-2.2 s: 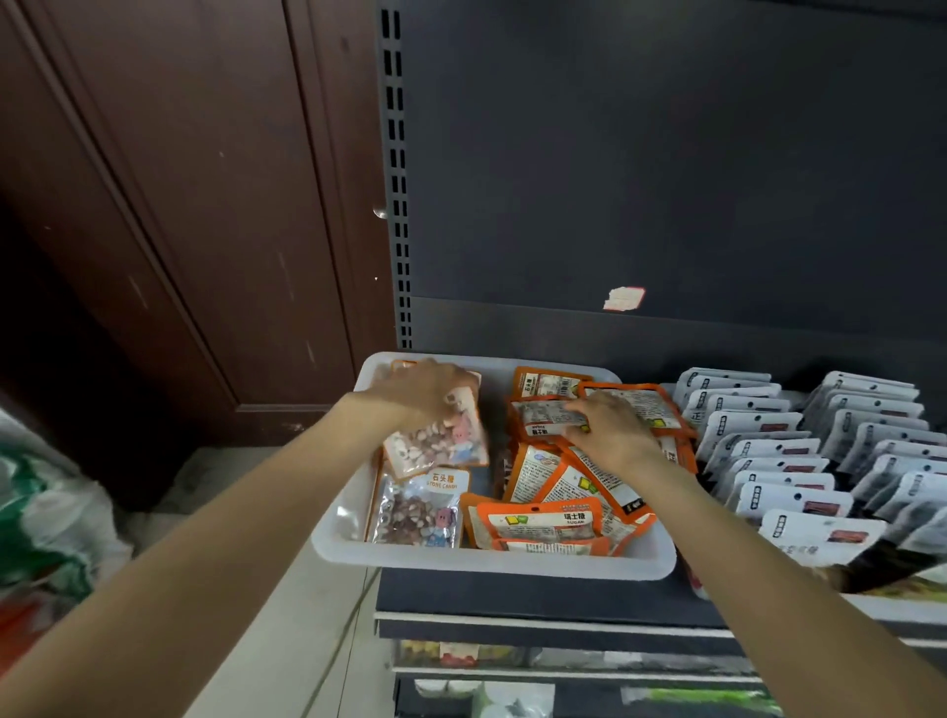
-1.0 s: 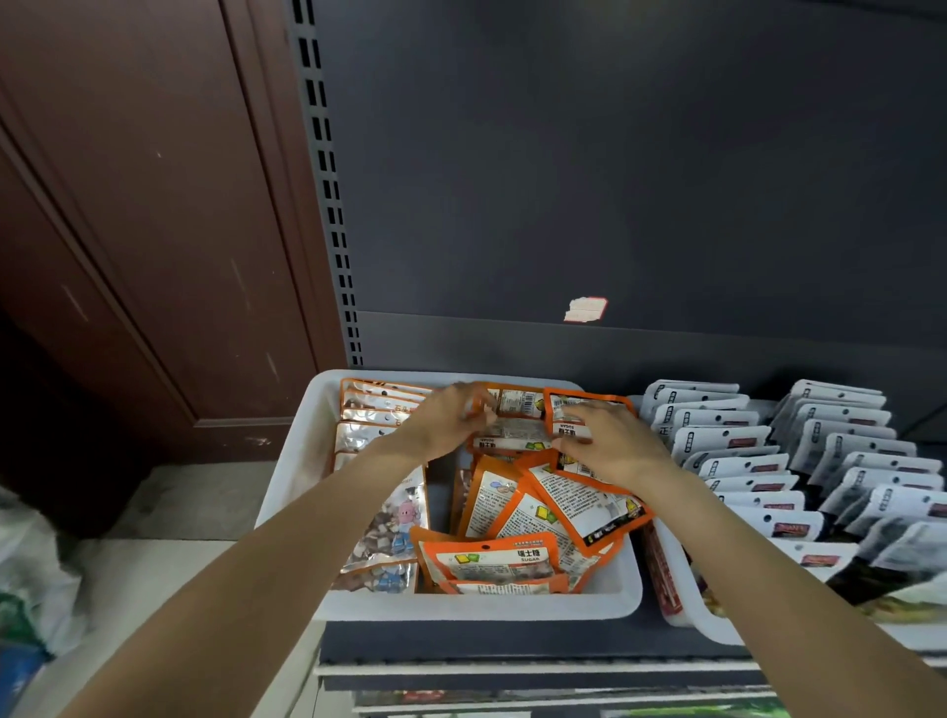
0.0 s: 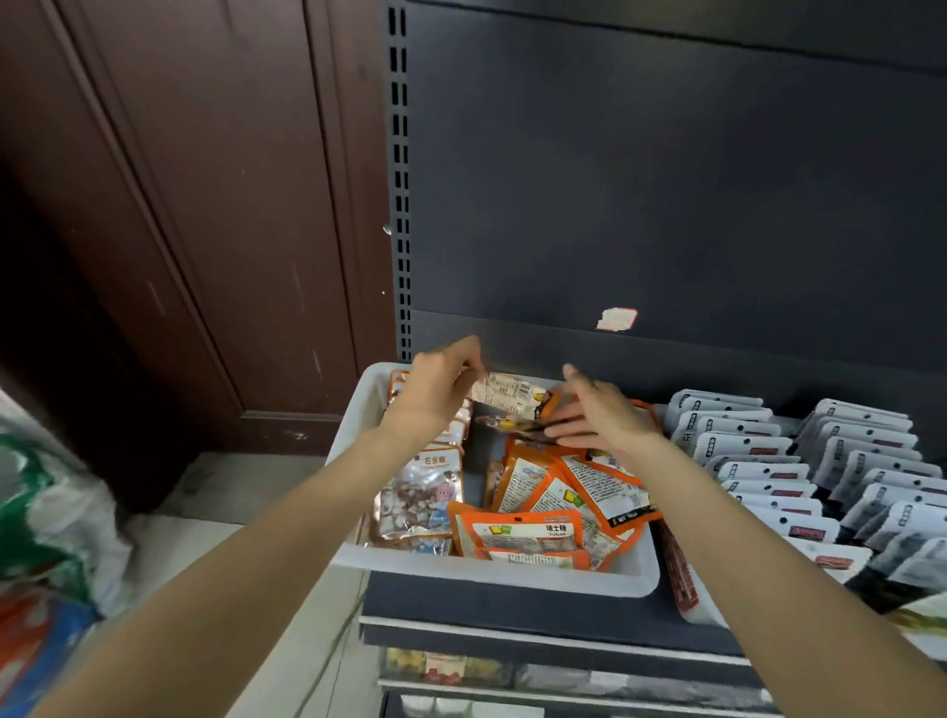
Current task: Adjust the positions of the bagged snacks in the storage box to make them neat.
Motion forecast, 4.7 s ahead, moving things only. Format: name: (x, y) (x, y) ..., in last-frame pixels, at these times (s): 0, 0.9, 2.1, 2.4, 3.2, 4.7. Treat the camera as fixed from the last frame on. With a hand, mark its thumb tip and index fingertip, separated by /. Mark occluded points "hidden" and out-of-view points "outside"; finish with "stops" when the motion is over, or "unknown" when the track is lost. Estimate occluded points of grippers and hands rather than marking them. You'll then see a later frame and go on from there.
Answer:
clear stone candy bag: (448, 431) (389, 460) hidden hidden hidden hidden
clear stone candy bag: (511, 397) (342, 433) (423, 446) (425, 444) (423, 467) hidden
clear stone candy bag: (419, 494) (419, 494) (397, 486) (380, 498) (380, 498) hidden
orange fruit candy bag: (633, 416) (595, 417) (595, 417) (595, 417) (595, 417) (595, 405)
left hand: (468, 366)/(472, 371) (327, 419)/(339, 391) (385, 455)/(383, 432) (389, 472)/(397, 389) (416, 503)/(426, 415) (524, 411)/(529, 372)
right hand: (558, 370)/(545, 393) (428, 469)/(437, 427) (448, 435)/(447, 426) (442, 459)/(449, 423) (474, 427)/(471, 400) (613, 417)/(602, 402)

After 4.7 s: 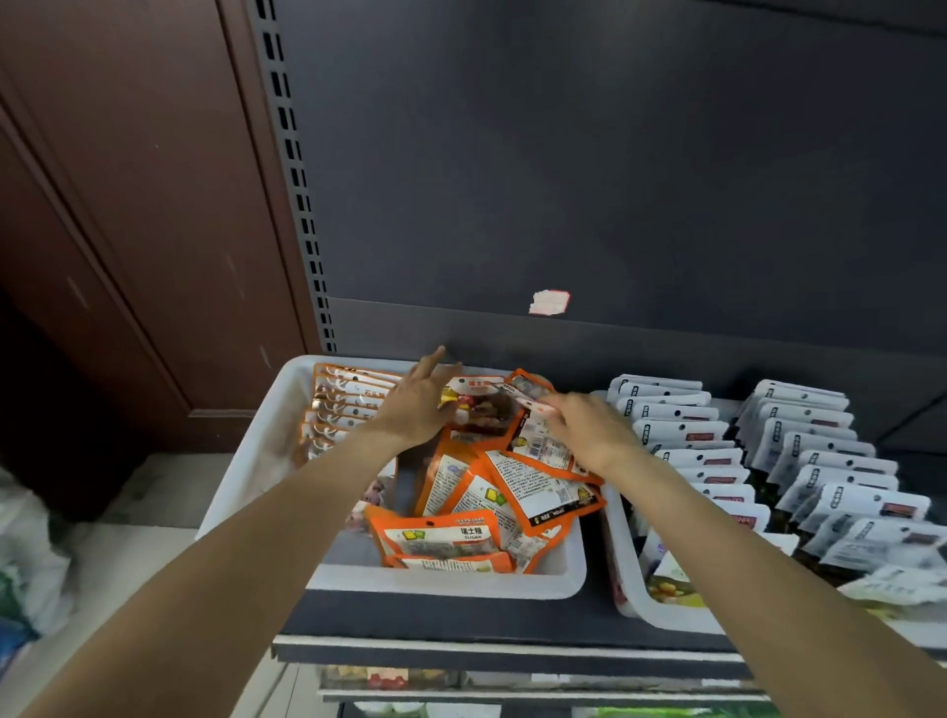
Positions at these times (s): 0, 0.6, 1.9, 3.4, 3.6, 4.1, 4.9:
orange fruit candy bag: (525, 394) (509, 378) (476, 382) (475, 407) (477, 410) (469, 396) (469, 396)
orange fruit candy bag: (540, 440) (540, 440) (540, 440) (546, 437) (542, 432) (540, 442) (467, 412)
left hand: (455, 402)/(462, 361) (420, 364)/(427, 359) (429, 389)/(432, 391) (443, 384)/(450, 379) (445, 390)/(456, 380) (535, 462)/(533, 423) (451, 377)/(437, 387)
right hand: (545, 406)/(536, 391) (543, 350)/(525, 349) (498, 353)/(495, 351) (522, 402)/(529, 370) (533, 423)/(538, 395) (571, 430)/(544, 406) (493, 397)/(490, 389)

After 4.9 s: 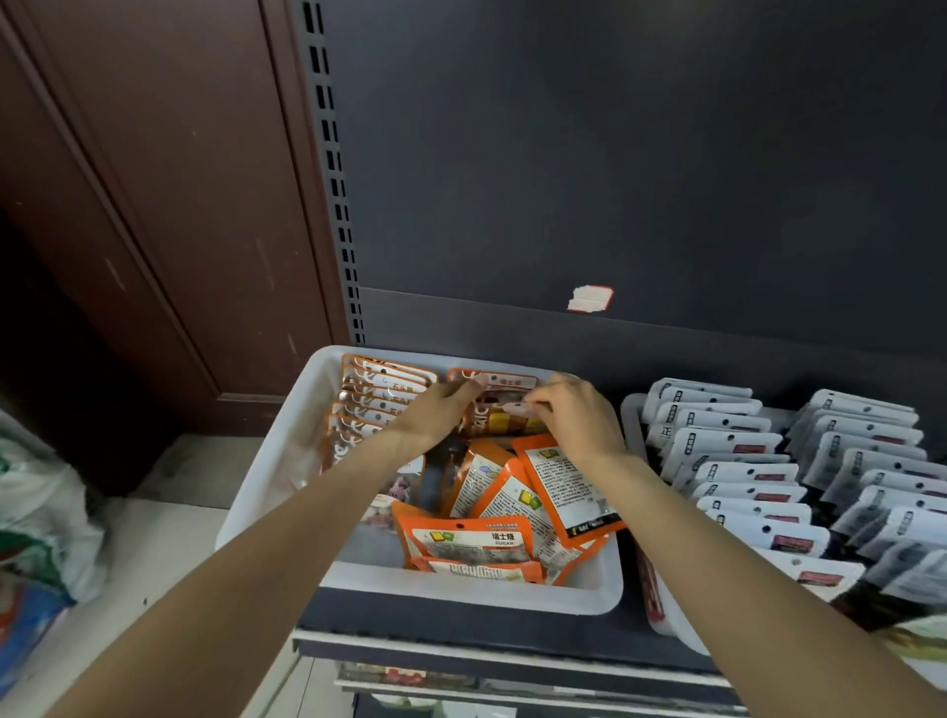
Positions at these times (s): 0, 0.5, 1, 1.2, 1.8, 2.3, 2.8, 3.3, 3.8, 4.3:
orange fruit candy bag: (503, 415) (525, 435) (525, 435) hidden hidden hidden hidden hidden hidden hidden
orange fruit candy bag: (570, 489) (567, 482) (583, 428) (534, 406) (514, 410) (519, 412) (511, 401) (510, 401) (518, 388) (515, 385)
left hand: (483, 375)/(467, 384) (501, 438)/(501, 412) (502, 455)/(504, 431) (497, 448)/(497, 440) (480, 414)/(482, 388) (474, 405)/(504, 378) (476, 420)/(507, 368) (482, 407)/(503, 358) (499, 413)/(514, 348) (497, 409)/(510, 345)
right hand: (526, 397)/(523, 389) (556, 449)/(562, 435) (592, 406)/(583, 395) (581, 403)/(576, 399) (562, 414)/(557, 411) (567, 434)/(562, 410) (547, 475)/(540, 405) (545, 436)/(542, 428) (551, 423)/(554, 408) (551, 444)/(552, 445)

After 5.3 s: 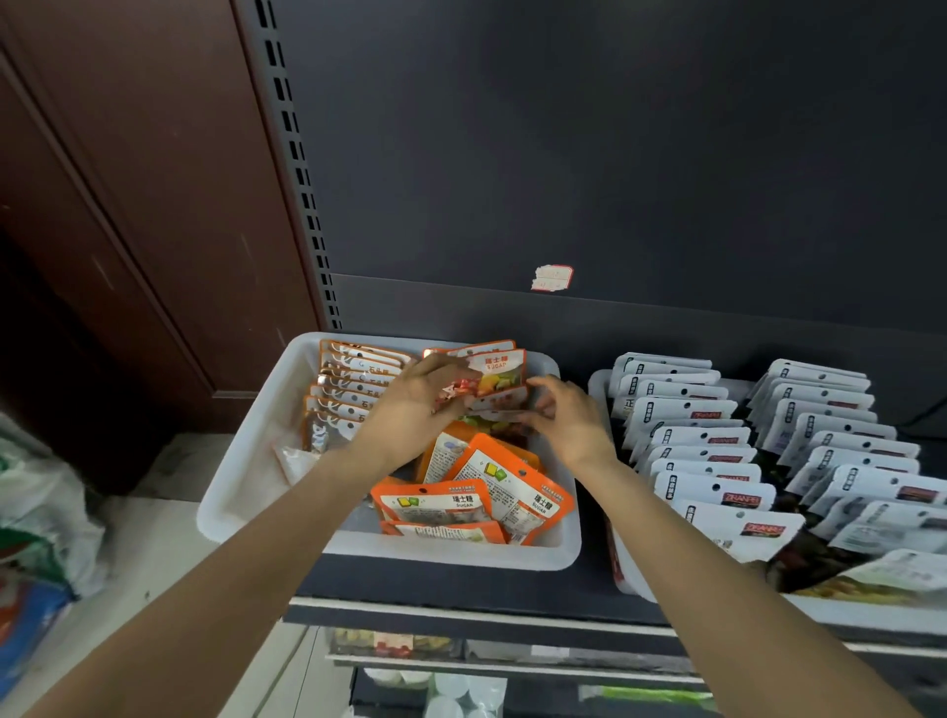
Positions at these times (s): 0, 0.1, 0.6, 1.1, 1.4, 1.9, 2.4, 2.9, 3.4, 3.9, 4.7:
orange fruit candy bag: (500, 401) (496, 404) (483, 413) hidden hidden hidden hidden hidden hidden hidden hidden
clear stone candy bag: hidden hidden hidden hidden (531, 414) (525, 422) (582, 350) (417, 336) (322, 424) (337, 433) hidden
orange fruit candy bag: (511, 487) (511, 487) (505, 486) (531, 421) hidden hidden hidden hidden hidden hidden hidden
orange fruit candy bag: hidden hidden hidden hidden (503, 479) (503, 479) (503, 479) (503, 479) (503, 479) (460, 452) (426, 472)
left hand: (467, 392)/(474, 364) (459, 418)/(471, 397) (434, 532)/(451, 468) (526, 503)/(535, 426) (486, 404)/(495, 392) (476, 380)/(476, 383) (478, 366)/(481, 365) (309, 394)/(328, 372) (281, 411)/(298, 391) (357, 435)/(376, 412) (370, 378)/(370, 383)
right hand: (519, 412)/(525, 383) (519, 414)/(525, 382) (506, 460)/(505, 459) (573, 384)/(564, 401) (535, 407)/(526, 399) (542, 404)/(554, 381) (622, 338)/(624, 346) (463, 331)/(465, 324) (356, 414)/(351, 398) (419, 447)/(432, 414) (437, 422)/(453, 375)

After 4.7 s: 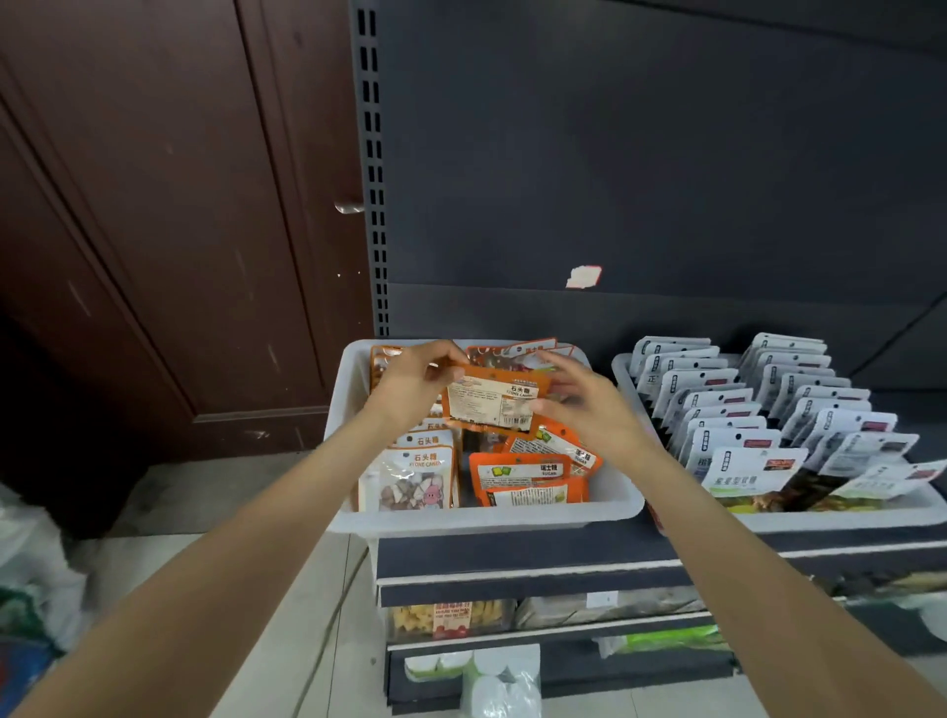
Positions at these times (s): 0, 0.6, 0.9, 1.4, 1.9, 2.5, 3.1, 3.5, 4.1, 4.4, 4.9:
clear stone candy bag: (496, 400) (440, 391) (443, 398) (441, 370) (421, 429) (416, 435) stops
orange fruit candy bag: (559, 449) (559, 449) (559, 449) (559, 449) (559, 449) (572, 447) (568, 436) (573, 434) (564, 433) (572, 438) (576, 448)
orange fruit candy bag: (519, 474) (519, 474) (519, 474) (519, 474) (519, 474) (519, 474) (544, 459) (549, 464) (551, 462) (553, 466) (557, 474)
orange fruit candy bag: hidden hidden hidden hidden (530, 371) (530, 371) (530, 371) (532, 373) (535, 351) stops
left hand: (459, 370)/(468, 373) (402, 386)/(414, 382) (387, 413)/(394, 388) (387, 460)/(396, 431) (405, 461)/(410, 419) (535, 434)/(537, 414) (536, 463)/(519, 413) (546, 467)/(524, 421) (556, 476)/(514, 415) (557, 476)/(528, 430) (551, 473)/(542, 429)
right hand: (527, 401)/(530, 362) (444, 370)/(449, 352) (471, 373)/(467, 369) (469, 353)/(465, 349) (451, 428)/(439, 414) (575, 434)/(554, 435) (566, 437)/(562, 413) (562, 396)/(567, 390) (550, 397)/(541, 331) (549, 397)/(539, 334) (556, 393)/(543, 337)

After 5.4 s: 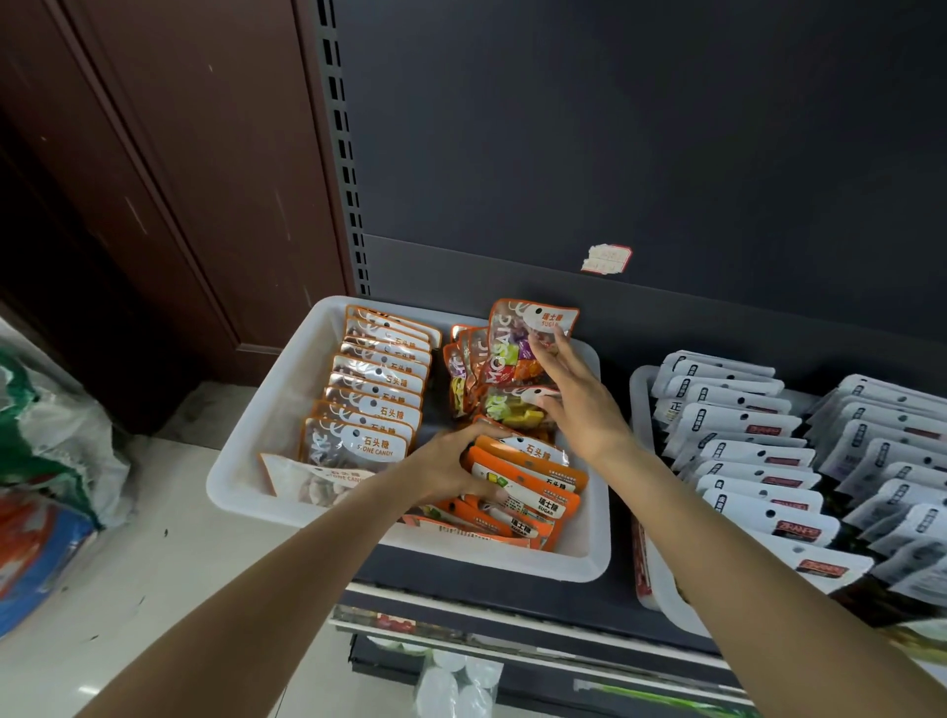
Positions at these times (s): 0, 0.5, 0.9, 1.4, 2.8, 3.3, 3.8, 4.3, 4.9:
orange fruit candy bag: (531, 463) (531, 459) (531, 459) (534, 469) (520, 507) stops
orange fruit candy bag: (519, 490) (520, 487) (521, 487) (523, 497) (510, 523) stops
orange fruit candy bag: (530, 342) (529, 342) (528, 340) (527, 344) (542, 382) (531, 386) (505, 386) (514, 386) (513, 387)
left hand: (507, 491)/(509, 435) (504, 486)/(506, 425) (506, 486)/(506, 420) (504, 488)/(509, 415) (499, 467)/(497, 422) (483, 446)/(479, 392) (473, 377)/(470, 360) (456, 380)/(468, 362) (496, 319)/(513, 355)
right hand: (541, 395)/(536, 327) (542, 396)/(535, 328) (540, 393)/(534, 327) (540, 392)/(541, 380) (558, 409)/(546, 398) (562, 412)/(572, 356) (521, 393)/(520, 383) (529, 399)/(534, 368) (517, 387)/(548, 347)

